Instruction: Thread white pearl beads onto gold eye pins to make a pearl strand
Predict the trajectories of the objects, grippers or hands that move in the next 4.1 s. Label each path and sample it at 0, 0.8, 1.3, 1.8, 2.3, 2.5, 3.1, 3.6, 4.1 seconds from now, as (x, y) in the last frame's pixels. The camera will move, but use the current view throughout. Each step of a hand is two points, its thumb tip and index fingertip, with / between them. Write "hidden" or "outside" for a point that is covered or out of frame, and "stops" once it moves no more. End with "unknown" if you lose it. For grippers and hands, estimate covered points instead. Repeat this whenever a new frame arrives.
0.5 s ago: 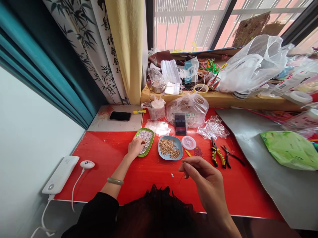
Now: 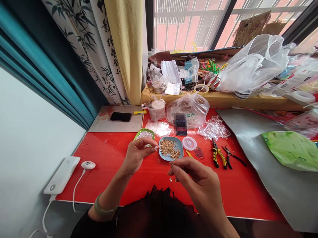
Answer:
white pearl bead: (157, 147) (164, 168) (167, 171) (167, 174) (168, 177) (168, 178) (169, 182) stops
thin gold eye pin: (174, 178) (167, 172) (170, 174) (170, 177) (172, 180) (171, 181) (173, 183) (172, 185) (172, 186)
left hand: (158, 147)/(156, 147) (165, 167)/(165, 165) (168, 171)/(175, 169) (170, 177)/(168, 173) (171, 180)/(169, 175) (172, 182)/(170, 177) (171, 185)/(171, 182) (173, 189)/(170, 182) (173, 190)/(171, 185)
right hand: (173, 165)/(169, 168) (170, 173)/(167, 184) (174, 174)/(172, 187) (177, 177)/(175, 189) (177, 182)/(175, 195) (176, 183)/(174, 196) (177, 185)/(174, 197) (178, 185)/(175, 201) (177, 184)/(175, 199)

